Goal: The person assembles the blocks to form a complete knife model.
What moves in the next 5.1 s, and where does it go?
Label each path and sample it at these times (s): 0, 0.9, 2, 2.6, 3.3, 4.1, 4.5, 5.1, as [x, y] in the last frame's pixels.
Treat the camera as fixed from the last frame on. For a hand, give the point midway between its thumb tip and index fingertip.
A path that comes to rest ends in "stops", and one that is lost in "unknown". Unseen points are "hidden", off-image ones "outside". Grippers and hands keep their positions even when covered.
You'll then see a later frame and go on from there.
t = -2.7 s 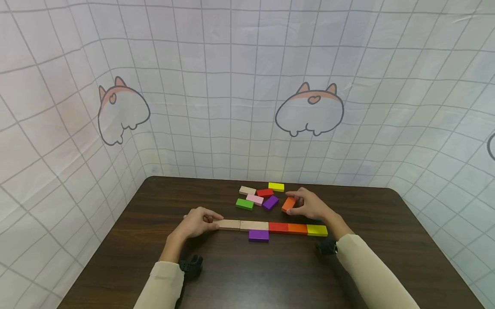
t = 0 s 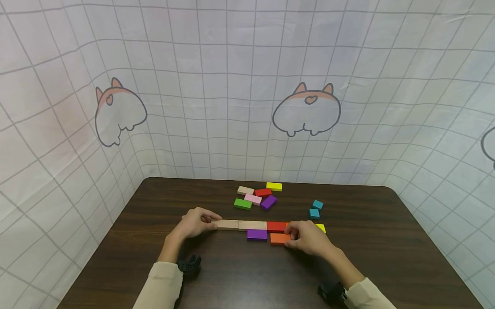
purple rectangular block: [268, 203] [268, 203] [268, 203] [268, 203] [268, 203] [267, 207] [270, 206] [279, 210]
right hand: [283, 236] [282, 234] [282, 233] [277, 208] [271, 200] [270, 205] [272, 204] [281, 209]

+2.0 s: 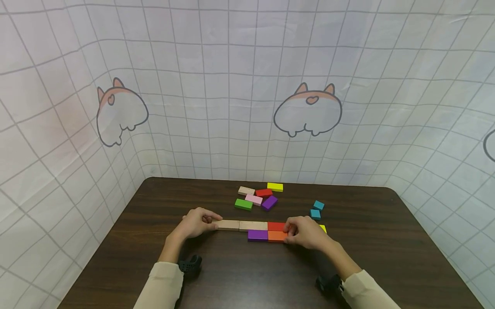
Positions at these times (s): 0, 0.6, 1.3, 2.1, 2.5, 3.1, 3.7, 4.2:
purple rectangular block: [269, 203] [269, 203] [269, 204] [268, 207] [271, 206] [280, 211] [295, 226] [300, 235]
right hand: [283, 233] [278, 209] [272, 201] [271, 206] [273, 204] [281, 210] [296, 224] [302, 233]

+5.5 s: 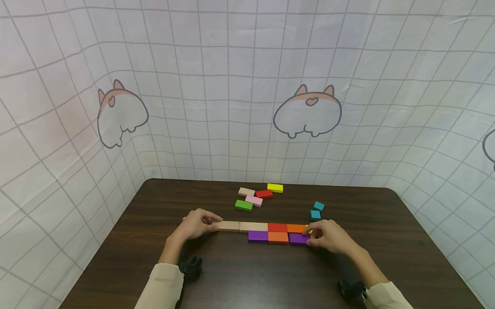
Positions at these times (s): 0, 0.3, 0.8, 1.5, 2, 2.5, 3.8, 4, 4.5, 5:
pink rectangular block: [254, 201] [254, 201] [254, 201] [254, 201] [254, 201] [254, 201] [260, 203] [264, 202] [272, 211] [275, 227]
right hand: [302, 235] [301, 235] [300, 235] [299, 230] [279, 206] [261, 200] [261, 201] [265, 201] [274, 210] [277, 226]

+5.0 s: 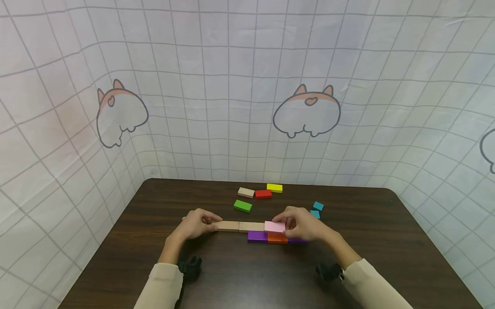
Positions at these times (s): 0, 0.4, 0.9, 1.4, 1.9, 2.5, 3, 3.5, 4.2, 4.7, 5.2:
pink rectangular block: [275, 227] [271, 241] [266, 247] [264, 247] [264, 247] [261, 247] stops
right hand: [277, 226] [274, 238] [271, 244] [269, 245] [267, 246] [265, 245] [262, 244] [262, 243] [261, 233] [249, 207] [245, 205]

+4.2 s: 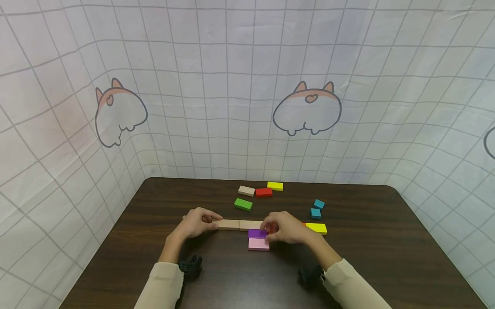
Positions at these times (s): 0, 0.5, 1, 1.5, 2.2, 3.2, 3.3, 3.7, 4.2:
green rectangular block: [244, 204] [244, 204] [243, 204] [245, 206] [258, 211] [283, 243] stops
right hand: [262, 232] [250, 206] [245, 204] [247, 205] [260, 210] [285, 239] stops

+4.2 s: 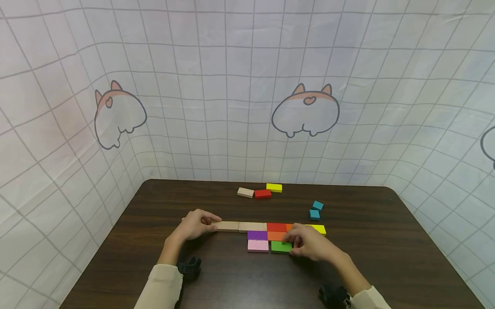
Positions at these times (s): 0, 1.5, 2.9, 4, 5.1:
right hand: [284, 244] [281, 244] [267, 195] stops

